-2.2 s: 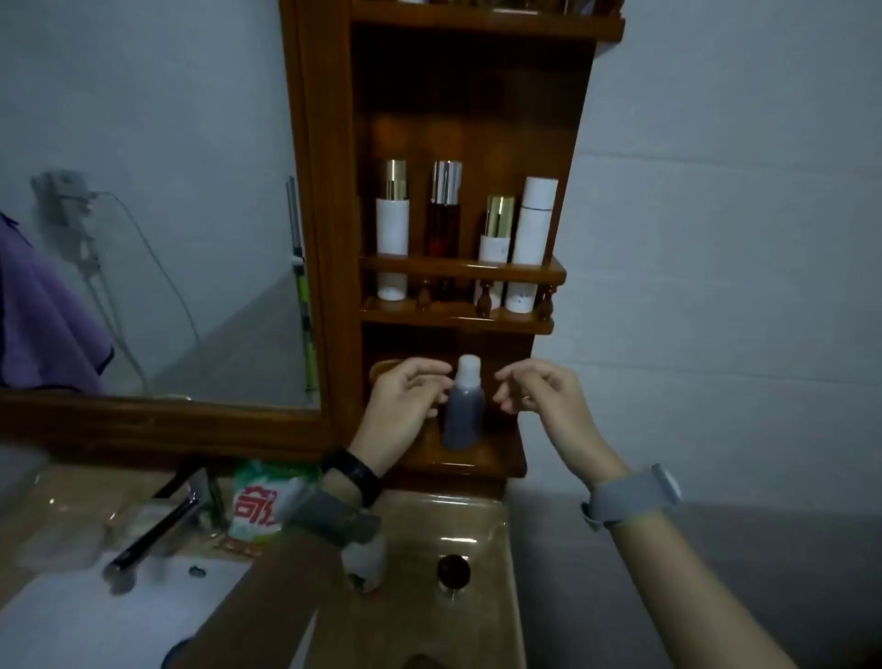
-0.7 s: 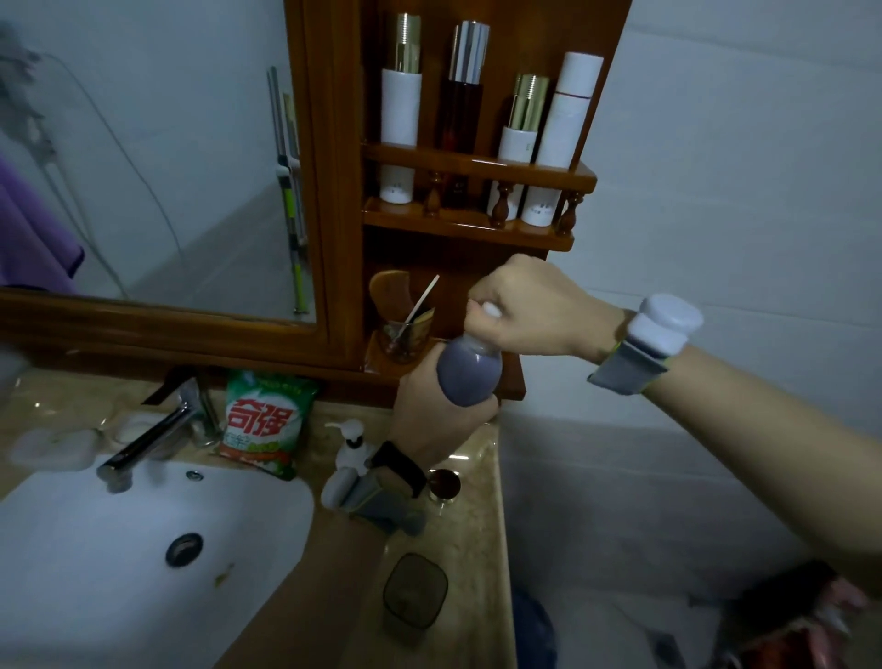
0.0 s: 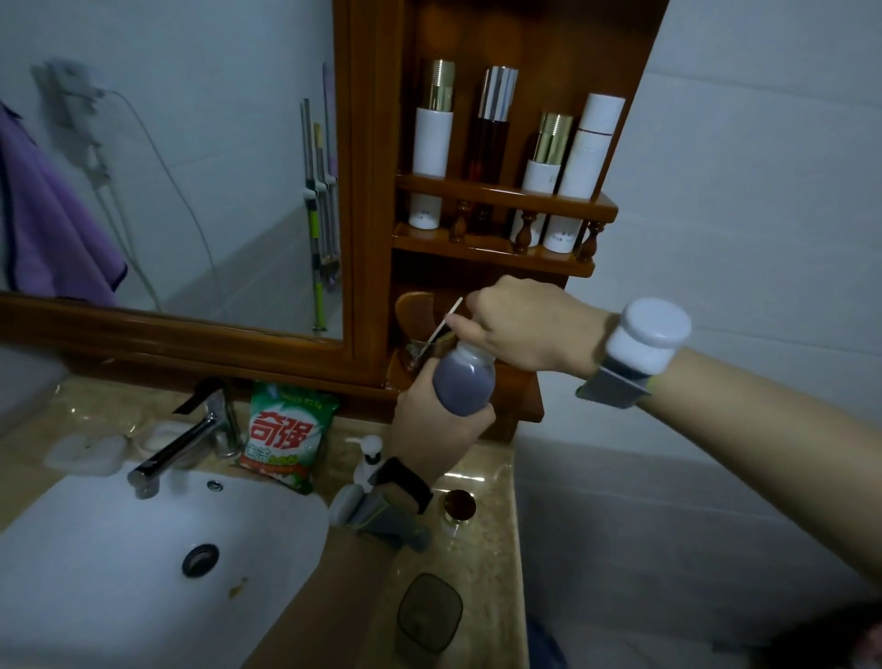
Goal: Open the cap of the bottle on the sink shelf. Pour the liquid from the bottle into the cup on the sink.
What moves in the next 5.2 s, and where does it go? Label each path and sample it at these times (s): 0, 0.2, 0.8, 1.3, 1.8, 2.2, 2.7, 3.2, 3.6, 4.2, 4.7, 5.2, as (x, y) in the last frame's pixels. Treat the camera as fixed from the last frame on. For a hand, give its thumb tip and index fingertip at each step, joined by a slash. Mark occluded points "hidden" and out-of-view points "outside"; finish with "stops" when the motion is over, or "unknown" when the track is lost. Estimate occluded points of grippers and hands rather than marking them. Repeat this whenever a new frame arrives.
translucent plastic bottle: (463, 383) (463, 387) (460, 387) (461, 385) (462, 384) (428, 389) (412, 402) (373, 475) (359, 515) (374, 487) (369, 444) (367, 451)
small white bottle cap: (489, 335) (482, 336) (482, 335) (485, 325) (494, 319) (510, 363) (491, 372) stops
smoky translucent cup: (429, 619) (429, 619) (429, 619) (429, 619) (429, 619) (429, 619) (429, 619) (429, 619) (433, 616) (464, 497) (482, 443) (473, 455)
left hand: (498, 408)/(474, 370) (495, 412)/(469, 374) (494, 412)/(466, 379) (491, 415)/(468, 377) (493, 414)/(472, 374) (460, 412)/(430, 379) (438, 426)/(410, 390) (402, 497)/(377, 462) (390, 536)/(364, 510) (401, 512)/(378, 464) (390, 479)/(368, 436) (383, 477)/(368, 433)
right hand: (440, 320)/(479, 333) (448, 357)/(456, 327) (457, 367)/(457, 327) (482, 353)/(457, 336) (491, 341)/(465, 323) (498, 365)/(517, 352) (478, 372)/(508, 349) (480, 570)/(470, 540) outside/(439, 580) (444, 520)/(463, 465) (450, 473)/(479, 421) (443, 483)/(480, 429)

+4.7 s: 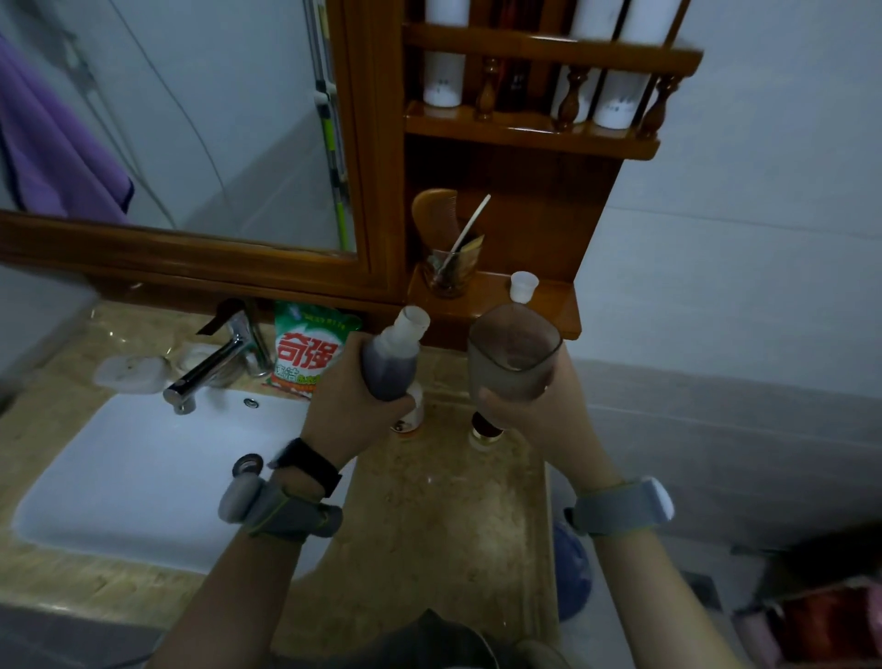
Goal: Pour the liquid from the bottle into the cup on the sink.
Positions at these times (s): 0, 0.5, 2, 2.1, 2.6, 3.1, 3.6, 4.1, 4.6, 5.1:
translucent plastic bottle: (389, 363) (387, 370) (383, 378) stops
smoky translucent cup: (511, 357) (499, 369) (497, 384) (497, 384) (499, 388) stops
left hand: (412, 398)/(387, 354) (405, 395)/(387, 350) (387, 406)/(375, 352) stops
right hand: (476, 392)/(509, 337) (468, 402)/(509, 346) (465, 421)/(505, 349) (465, 422)/(504, 351) stops

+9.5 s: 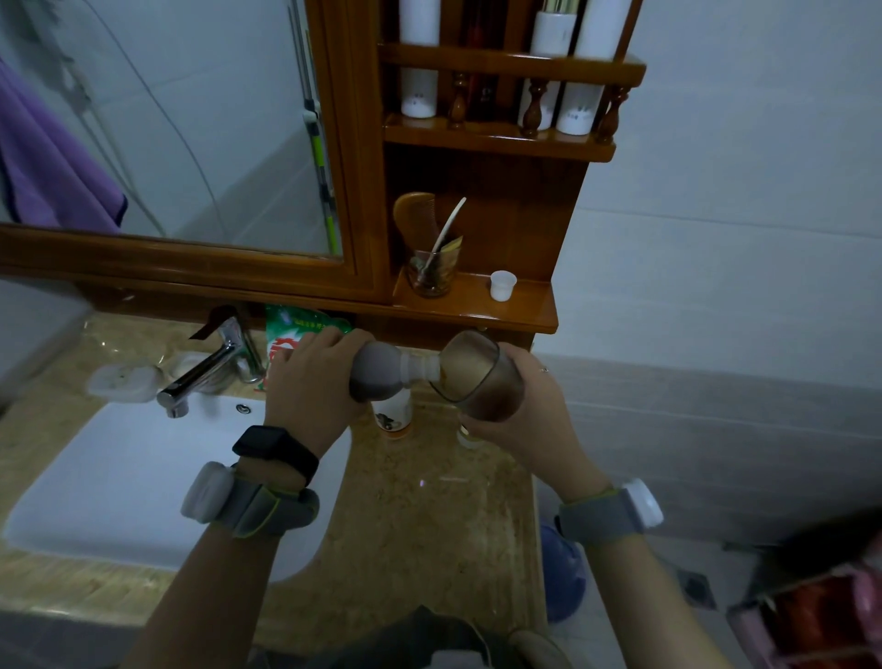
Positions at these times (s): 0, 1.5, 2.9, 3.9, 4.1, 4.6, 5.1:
right hand: (454, 409)/(479, 348) (456, 416)/(495, 361) (453, 408)/(489, 355) stops

